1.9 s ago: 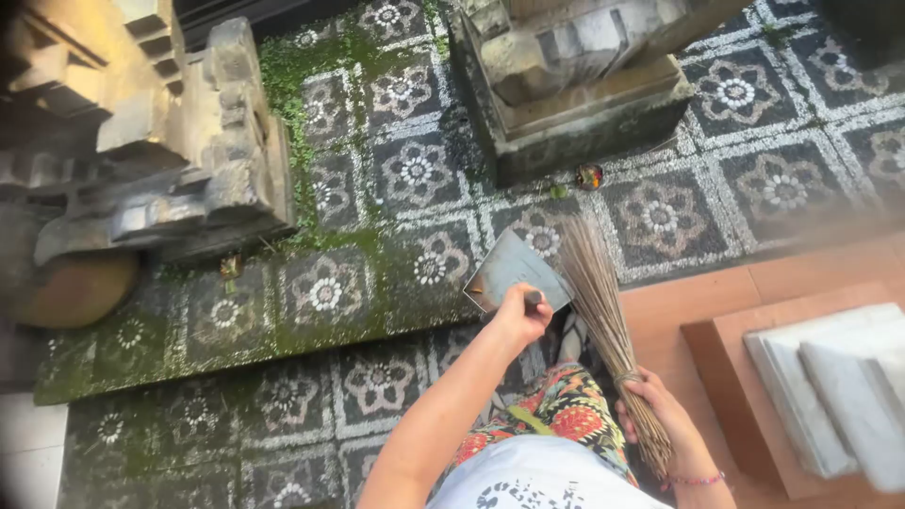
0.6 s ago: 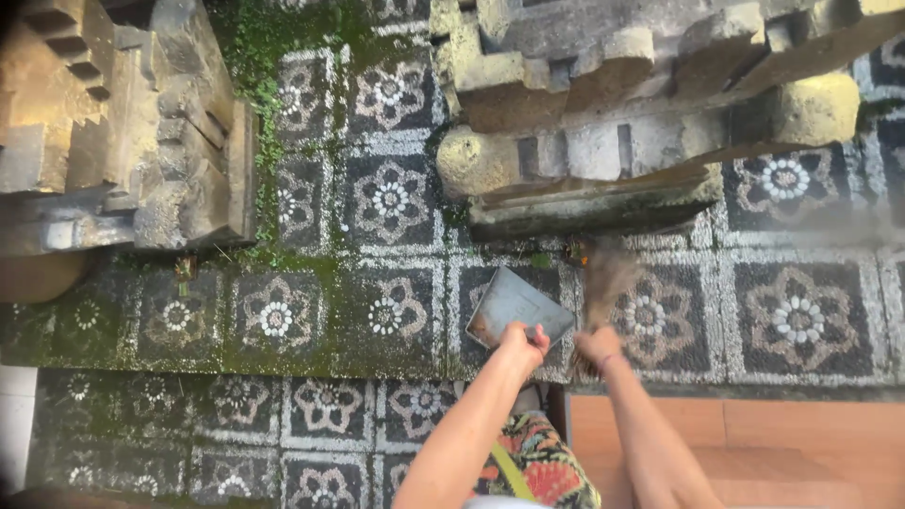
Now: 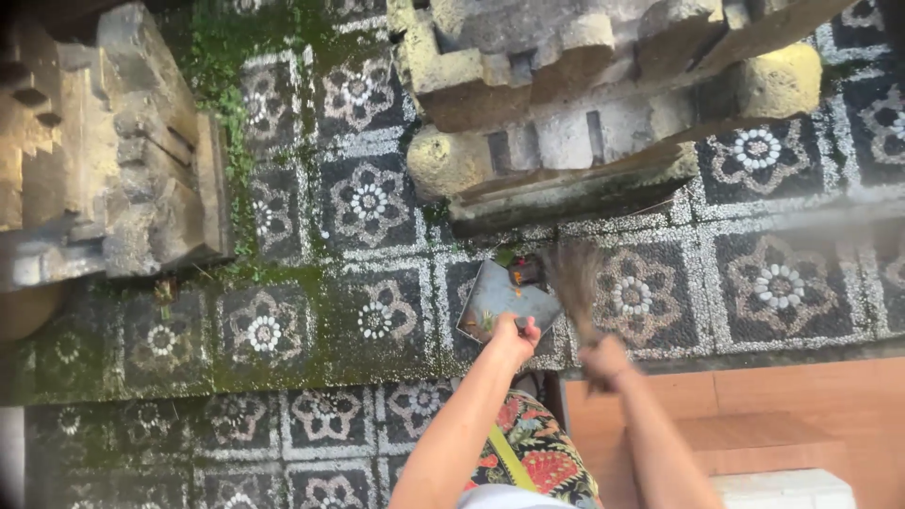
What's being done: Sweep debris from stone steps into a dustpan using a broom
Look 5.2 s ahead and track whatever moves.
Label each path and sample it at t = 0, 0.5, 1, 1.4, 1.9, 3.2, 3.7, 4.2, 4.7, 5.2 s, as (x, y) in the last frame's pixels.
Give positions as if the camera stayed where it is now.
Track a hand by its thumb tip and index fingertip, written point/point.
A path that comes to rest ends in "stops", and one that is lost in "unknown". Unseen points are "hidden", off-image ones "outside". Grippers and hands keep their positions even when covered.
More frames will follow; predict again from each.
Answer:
stick bundle broom: (583, 314) (584, 348) (565, 385) (597, 401) (633, 389) (566, 441) (543, 437) (541, 446) (515, 419) (561, 299)
gray long-handled dustpan: (508, 303) (501, 314) (495, 332) (506, 346) (509, 351) (508, 367) (484, 368) (475, 379) (455, 361) (451, 330)
small dark offering tray with red and orange petals: (525, 271) (510, 302) (511, 305) (513, 306) (508, 314) (499, 325) (482, 333) (481, 340) (479, 333) (468, 315)
left hand: (518, 318)/(523, 319) (510, 325)/(520, 329) (499, 340)/(505, 341) (511, 348)/(513, 351) (506, 367)/(501, 362) (512, 393)/(509, 381) (492, 392)/(487, 384) (482, 395)/(478, 387) (456, 371)/(455, 366) (444, 345)/(439, 339)
right hand: (583, 355)/(584, 350) (591, 407)/(597, 378) (568, 450)/(571, 423) (592, 461)/(606, 433) (616, 437)/(632, 420) outside/(579, 482) (549, 501)/(553, 471) (540, 500)/(550, 475) (514, 479)/(525, 452) (550, 338)/(558, 337)

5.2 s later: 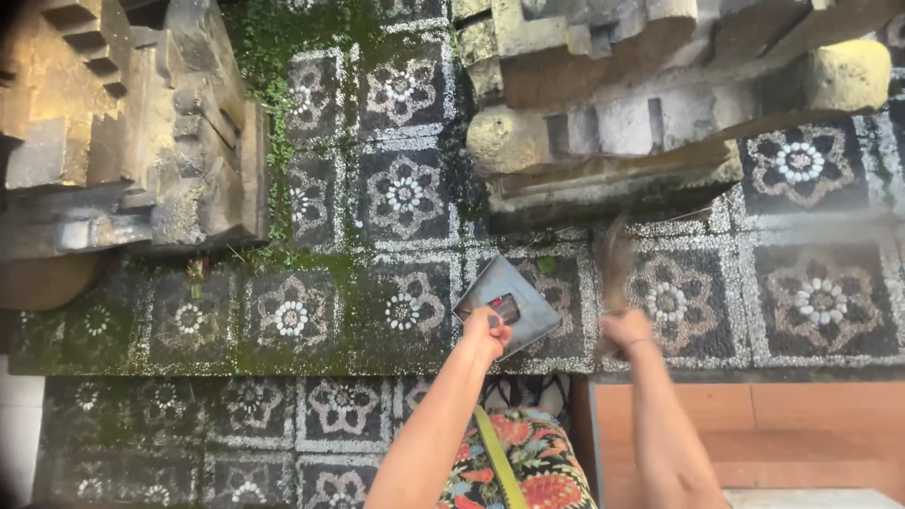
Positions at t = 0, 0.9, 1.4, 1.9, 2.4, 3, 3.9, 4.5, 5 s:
stick bundle broom: (615, 283) (682, 294) (680, 283) (755, 266) (685, 319) (634, 315) (513, 365) (552, 430) (605, 416)
gray long-handled dustpan: (506, 305) (598, 264) (602, 258) (590, 263) (548, 275) (492, 290) (440, 327) (454, 379) (426, 418)
small dark offering tray with red and orange petals: (503, 308) (592, 268) (598, 262) (588, 267) (544, 281) (489, 294) (440, 331) (450, 385) (423, 421)
small green leaf piece: (546, 264) (574, 270) (583, 261) (570, 269) (539, 275) (499, 281) (459, 311) (474, 359) (441, 385)
left hand: (499, 319)/(493, 314) (593, 292)/(585, 288) (597, 280)/(590, 280) (581, 286)/(576, 284) (535, 292)/(530, 285) (470, 314)/(464, 312) (435, 343)/(432, 338) (435, 399)/(429, 385) (390, 435)/(388, 431)
right hand: (604, 321)/(610, 321) (697, 343)/(697, 321) (673, 323)/(674, 317) (745, 298)/(747, 299) (724, 371)/(711, 352) (660, 367)/(652, 341) (506, 428)/(513, 400) (528, 471)/(540, 461) (596, 470)/(613, 447)

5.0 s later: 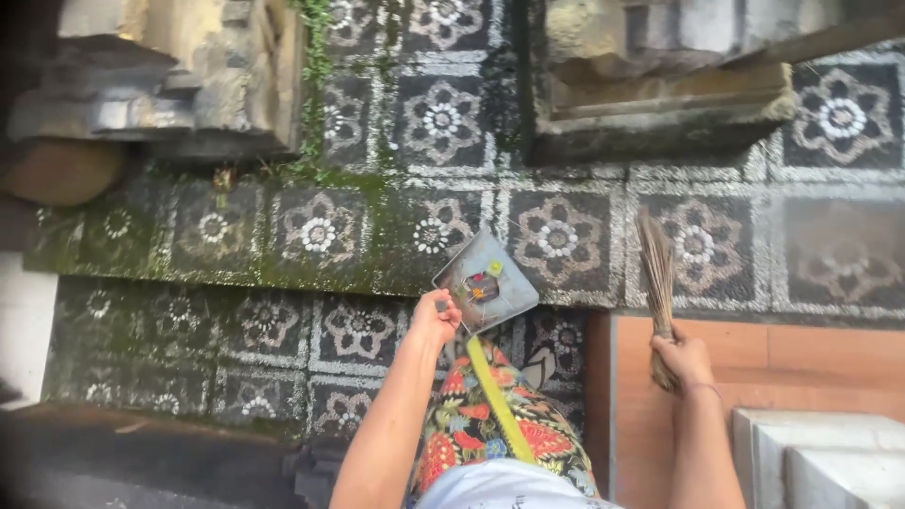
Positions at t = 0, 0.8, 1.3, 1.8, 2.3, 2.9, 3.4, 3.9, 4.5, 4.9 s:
stick bundle broom: (660, 294) (506, 263) (482, 166) (490, 175) (486, 222) (430, 283) (381, 300) (351, 276) (315, 239) (321, 150)
gray long-handled dustpan: (485, 284) (419, 254) (381, 227) (377, 223) (350, 233) (319, 247) (306, 247) (272, 253) (228, 235) (217, 219)
small dark offering tray with red and orange petals: (482, 287) (416, 259) (379, 233) (377, 227) (349, 238) (318, 251) (302, 248) (268, 255) (224, 238) (213, 223)
small green leaf piece: (493, 267) (426, 242) (396, 170) (356, 223) (330, 232) (302, 244) (287, 243) (249, 253) (206, 237) (193, 226)
left hand: (449, 296)/(446, 295) (412, 269)/(408, 268) (373, 247)/(371, 240) (371, 241)/(370, 237) (336, 252)/(337, 243) (316, 258)/(319, 253) (301, 259)/(306, 252) (266, 265)/(267, 263) (212, 251)/(219, 243) (187, 244)/(194, 245)
right hand: (648, 340)/(664, 325) (505, 306)/(513, 292) (491, 200)/(493, 195) (503, 220)/(507, 210) (499, 264)/(504, 245) (436, 324)/(449, 305) (390, 331)/(402, 313) (353, 318)/(367, 303) (320, 269)/(332, 262) (328, 190)/(343, 174)

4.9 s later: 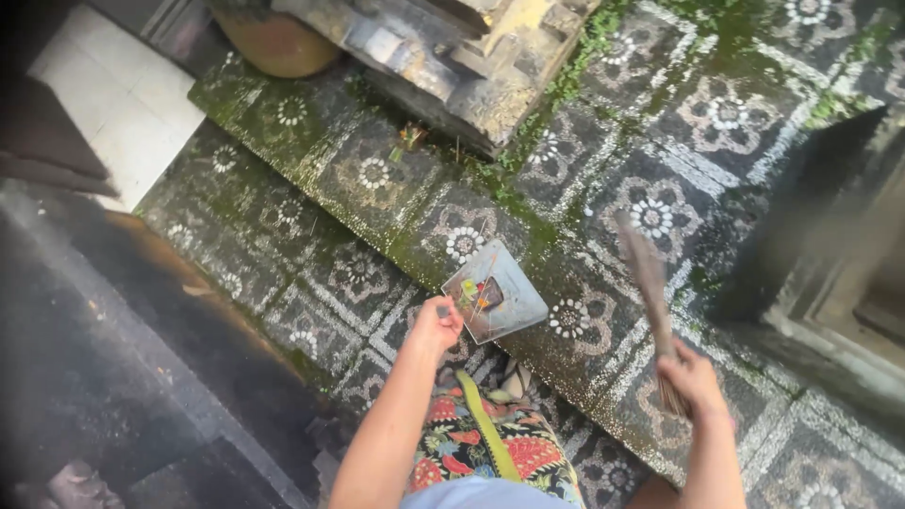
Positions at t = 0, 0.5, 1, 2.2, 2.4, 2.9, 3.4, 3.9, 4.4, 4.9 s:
stick bundle broom: (655, 308) (538, 327) (420, 300) (468, 306) (370, 267) (358, 228) (321, 192) (294, 156) (284, 104) (272, 72)
gray long-handled dustpan: (493, 293) (435, 267) (359, 235) (290, 200) (284, 177) (276, 161) (280, 140) (274, 113) (244, 76) (225, 62)
small dark offering tray with red and orange petals: (488, 294) (430, 268) (353, 237) (286, 197) (280, 175) (272, 159) (275, 140) (271, 114) (237, 77) (219, 63)
small green leaf piece: (470, 287) (411, 259) (337, 227) (276, 172) (266, 164) (262, 144) (264, 125) (254, 104) (221, 66) (202, 53)
green palm-leaf offering tray: (409, 137) (409, 137) (409, 137) (409, 137) (409, 137) (409, 137) (409, 137) (409, 137) (409, 137) (363, 111)
left hand: (456, 303)/(452, 299) (416, 281)/(414, 270) (344, 247)/(348, 239) (277, 197)/(275, 197) (275, 179)/(273, 177) (266, 155)/(267, 152) (261, 134)/(262, 132) (260, 113)/(259, 112) (222, 84)/(232, 84) (208, 67)/(213, 68)
right hand: (647, 365)/(657, 343) (554, 371)/(555, 350) (410, 337)/(429, 321) (437, 327)/(462, 332) (344, 280)/(355, 288) (314, 254)/(347, 256) (286, 229)/(316, 222) (269, 192)/(298, 185) (264, 130)/(281, 131) (251, 103)/(269, 106)

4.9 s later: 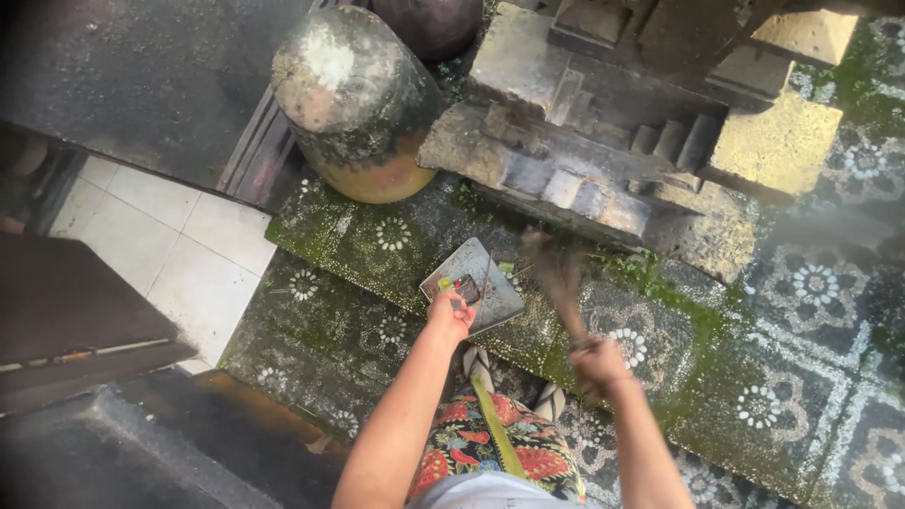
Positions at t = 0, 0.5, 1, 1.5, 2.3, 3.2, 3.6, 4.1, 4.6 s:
stick bundle broom: (571, 311) (569, 325) (571, 309) (534, 317) (524, 353) (504, 341) (529, 399) (519, 348) (482, 330)
gray long-handled dustpan: (472, 287) (462, 288) (457, 283) (444, 280) (441, 292) (417, 318) (413, 338) (392, 375) (369, 405)
small green leaf piece: (444, 283) (434, 283) (428, 281) (416, 282) (413, 291) (388, 318) (387, 339) (364, 378) (342, 412)
green palm-leaf offering tray: (517, 246) (494, 252) (483, 250) (483, 250) (483, 250) (441, 293) (443, 304) stops
left hand: (458, 300)/(456, 294) (450, 295)/(449, 295) (458, 293)/(458, 294) (455, 293)/(455, 294) (437, 307)/(438, 299) (410, 329)/(408, 323) (392, 365)/(383, 350) (364, 401)/(356, 402) (349, 445)/(343, 448)
right hand: (570, 360)/(574, 350) (553, 370)/(566, 362) (554, 359)/(568, 342) (525, 360)/(535, 347) (547, 415)/(552, 381) (520, 380)/(521, 366) (568, 450)/(561, 417) (522, 402)/(533, 369) (481, 384)/(494, 357)

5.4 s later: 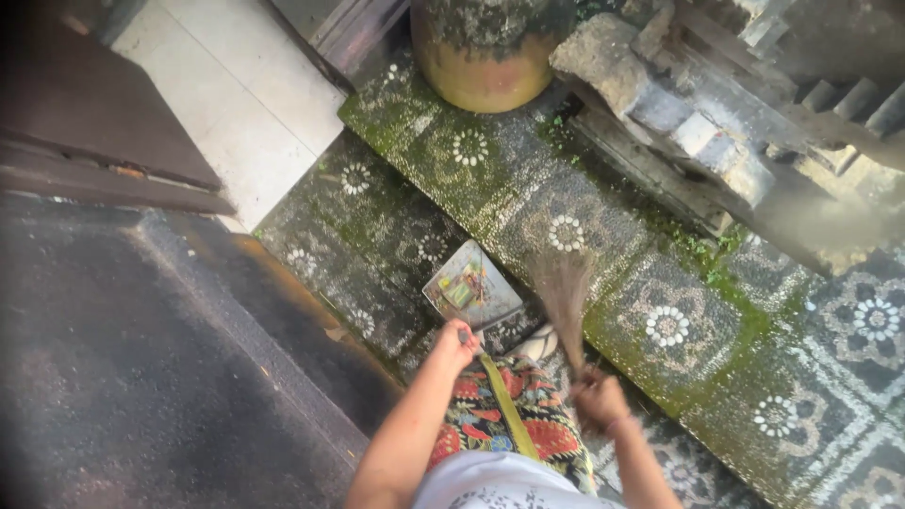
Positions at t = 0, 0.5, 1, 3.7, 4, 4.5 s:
stick bundle broom: (570, 336) (563, 311) (542, 237) outside outside outside
gray long-handled dustpan: (472, 287) (468, 291) (451, 290) outside outside outside
green palm-leaf offering tray: (461, 290) (459, 294) (444, 293) outside outside outside
left hand: (466, 327)/(466, 326) (477, 335)/(473, 333) (449, 326)/(447, 327) outside outside outside
right hand: (579, 385)/(584, 367) (553, 371)/(564, 348) (533, 293)/(547, 274) outside outside outside

